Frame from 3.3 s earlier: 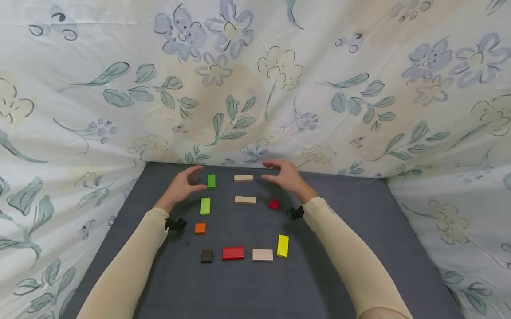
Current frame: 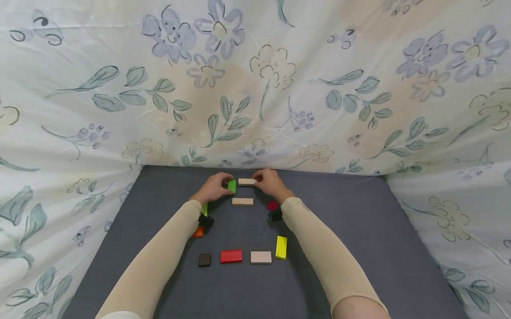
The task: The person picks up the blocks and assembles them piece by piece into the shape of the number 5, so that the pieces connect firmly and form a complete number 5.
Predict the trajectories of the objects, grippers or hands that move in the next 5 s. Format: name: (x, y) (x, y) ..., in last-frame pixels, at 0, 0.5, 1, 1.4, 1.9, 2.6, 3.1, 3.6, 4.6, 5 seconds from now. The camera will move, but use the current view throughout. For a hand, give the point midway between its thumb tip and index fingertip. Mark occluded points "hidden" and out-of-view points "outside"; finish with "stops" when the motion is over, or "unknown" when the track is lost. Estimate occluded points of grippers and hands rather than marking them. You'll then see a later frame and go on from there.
right hand: (255, 181) (255, 183) (257, 185) (258, 184) (259, 183) (259, 183) (258, 184) (258, 183) (276, 183) (274, 182)

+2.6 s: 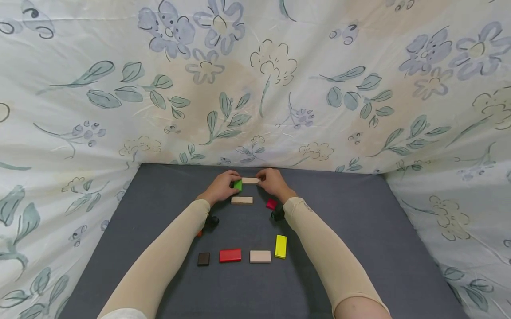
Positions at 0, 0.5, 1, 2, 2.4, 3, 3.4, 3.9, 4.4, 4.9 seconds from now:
small orange block: hidden hidden hidden (276, 180) (274, 179) (267, 179) stops
right hand: (258, 180) (258, 181) (258, 180) (276, 180) (274, 179) (267, 179) stops

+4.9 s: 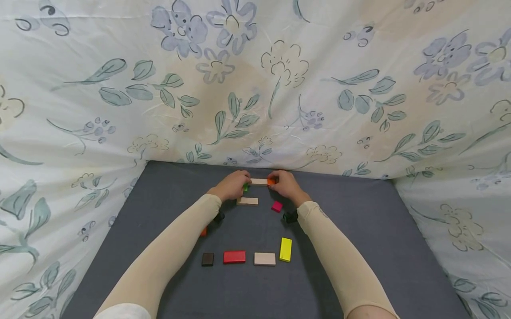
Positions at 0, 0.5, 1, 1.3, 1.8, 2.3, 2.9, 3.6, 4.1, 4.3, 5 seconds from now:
lime green rectangular block: hidden hidden hidden hidden hidden hidden (205, 205) (205, 205) (204, 206) (204, 206) (218, 199)
left hand: (249, 186) (250, 184) (250, 184) (250, 184) (250, 185) (249, 184) (238, 174) (204, 202) (207, 208) (207, 208) (221, 201)
right hand: (270, 183) (270, 183) (271, 183) (271, 182) (271, 184) (270, 183) (268, 175) (249, 194) (247, 203) (247, 203) (251, 204)

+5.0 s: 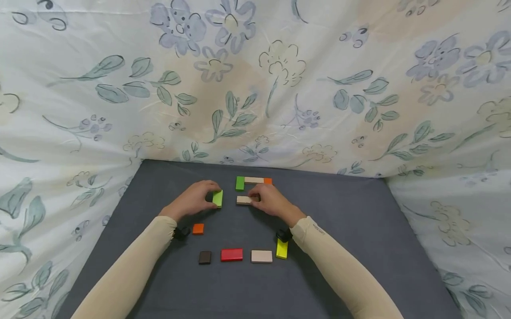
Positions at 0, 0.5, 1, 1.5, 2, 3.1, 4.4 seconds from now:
lime green rectangular block: (217, 198) (233, 197) (235, 197) (237, 197) stops
long natural wood block: (247, 200) (253, 209) stops
left hand: (220, 200) (236, 198) (238, 198) (240, 198) (242, 198) (243, 199) (241, 193)
right hand: (250, 201) (256, 211) (250, 182) stops

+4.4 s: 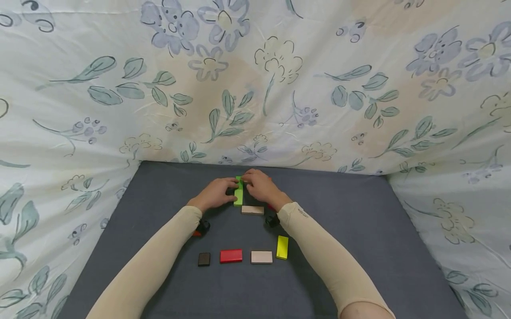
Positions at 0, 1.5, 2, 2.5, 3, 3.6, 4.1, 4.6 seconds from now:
right hand: (246, 181) (253, 205) (252, 203) (251, 203) (251, 203) (252, 203) (258, 195) (273, 200)

